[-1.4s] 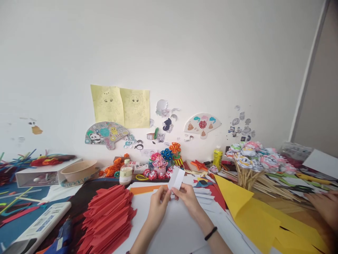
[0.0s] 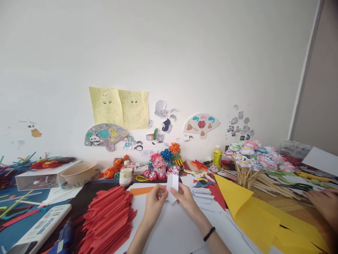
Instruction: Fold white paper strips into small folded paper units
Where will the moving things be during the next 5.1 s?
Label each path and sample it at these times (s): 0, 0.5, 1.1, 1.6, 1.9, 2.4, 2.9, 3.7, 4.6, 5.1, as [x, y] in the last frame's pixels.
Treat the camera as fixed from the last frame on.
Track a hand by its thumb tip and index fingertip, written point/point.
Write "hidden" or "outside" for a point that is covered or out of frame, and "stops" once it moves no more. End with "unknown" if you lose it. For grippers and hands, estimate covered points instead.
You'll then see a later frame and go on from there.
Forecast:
white folded paper strip: [172, 188] [171, 198] [171, 198] [172, 198] [172, 197] [173, 197] [173, 198] [174, 196] [173, 198] [173, 199]
right hand: [170, 188]/[170, 190] [168, 193]/[167, 198] [168, 193]/[174, 201] [167, 194]/[172, 201] [168, 193]/[172, 200] [168, 192]/[172, 201] [168, 193]/[173, 201] [170, 191]/[167, 189] [169, 192]/[166, 194] [168, 195]/[165, 192]

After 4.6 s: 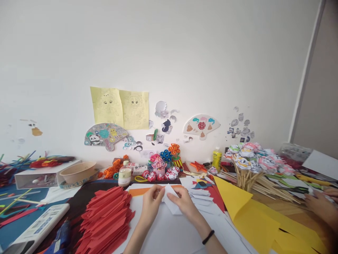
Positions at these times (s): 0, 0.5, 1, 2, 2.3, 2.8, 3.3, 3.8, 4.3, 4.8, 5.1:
white folded paper strip: [172, 199] [172, 200] [172, 200] [172, 201] [172, 200] [174, 198] [168, 192] [173, 189] [170, 182] stops
left hand: [165, 189]/[165, 193] [165, 189]/[165, 194] [165, 189]/[165, 193] [165, 190]/[165, 194] [165, 189]/[165, 195] [167, 191]/[165, 198] [162, 187]/[160, 189] [165, 188]/[163, 191] [170, 192]/[170, 194] stops
right hand: [167, 193]/[165, 194] [166, 196]/[164, 193] [167, 196]/[164, 192] [167, 197]/[164, 194] [168, 194]/[165, 191] [168, 193]/[167, 192] [172, 187]/[176, 176] [167, 196]/[169, 195] [173, 187]/[172, 192] [173, 187]/[174, 196] [174, 186]/[171, 196]

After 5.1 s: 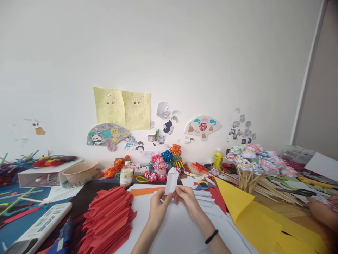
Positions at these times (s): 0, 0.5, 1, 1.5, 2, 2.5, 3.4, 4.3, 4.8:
left hand: [172, 192]/[172, 195] [167, 196]/[172, 191] [167, 193]/[170, 194] [166, 191]/[165, 183] [167, 191]/[165, 184] [168, 191]/[166, 185] [167, 190]/[167, 196] stops
right hand: [176, 186]/[173, 196] [174, 188]/[175, 197] [171, 193]/[171, 198] [169, 196]/[166, 195] [170, 194]/[166, 195] [170, 194]/[167, 198] [168, 195]/[167, 199] [171, 191]/[171, 194] [170, 194]/[171, 195]

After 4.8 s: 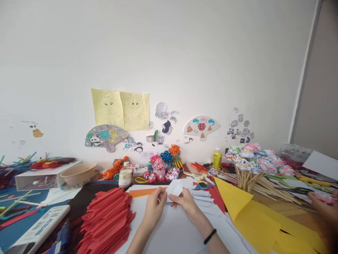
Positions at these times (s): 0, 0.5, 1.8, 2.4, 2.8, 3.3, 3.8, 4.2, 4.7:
white folded paper strip: [174, 189] [170, 196] [172, 219] [172, 221] stops
left hand: [167, 192]/[167, 198] [162, 194]/[162, 198] [161, 215]/[168, 212] [165, 217]/[167, 220] [165, 218]/[164, 220] [163, 217]/[163, 219] [163, 217]/[163, 221] [167, 221]/[166, 222] [167, 222]/[165, 225]
right hand: [169, 194]/[170, 195] [175, 190]/[175, 194] [179, 215]/[177, 212] [178, 214]/[176, 217] [178, 212]/[176, 218] [178, 212]/[177, 218] [179, 213]/[178, 219] [179, 214]/[178, 220] [179, 215]/[180, 223]

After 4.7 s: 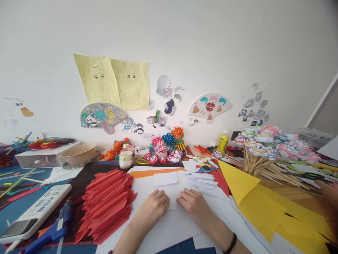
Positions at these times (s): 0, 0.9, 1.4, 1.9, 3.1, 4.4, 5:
white folded paper strip: [173, 205] [174, 206] [174, 204] [178, 187] [175, 202] [176, 208] [175, 207]
left hand: [168, 204]/[166, 207] [166, 197]/[167, 199] [167, 193]/[168, 194] [178, 199]/[176, 191] [167, 200]/[168, 200] [170, 201]/[172, 204] [172, 204]/[169, 209]
right hand: [181, 198]/[181, 205] [182, 197]/[179, 201] [177, 200]/[178, 202] [181, 190]/[179, 187] [180, 201]/[183, 199] [186, 203]/[183, 207] [180, 204]/[178, 206]

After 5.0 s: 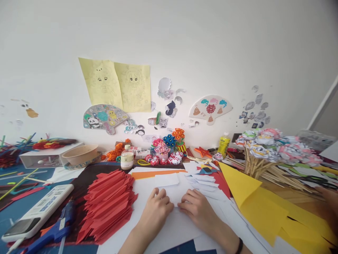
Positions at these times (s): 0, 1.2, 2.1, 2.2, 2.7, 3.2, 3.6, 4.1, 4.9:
white folded paper strip: [176, 208] [177, 210] [179, 208] [179, 209] [179, 209] [181, 211] [181, 208] [181, 202] [194, 181]
left hand: [173, 206]/[170, 211] [168, 205]/[171, 205] [172, 211]/[170, 214] [171, 211]/[171, 215] [173, 208]/[171, 214] [176, 208]/[178, 213] [176, 206]/[179, 213] [175, 199]/[176, 206] [168, 189]/[171, 190]
right hand: [181, 205]/[178, 208] [184, 206]/[180, 206] [185, 206]/[183, 211] [185, 207]/[183, 212] [185, 210]/[185, 212] [183, 209]/[186, 214] [184, 206]/[185, 213] [189, 199]/[185, 202] [206, 184]/[201, 184]

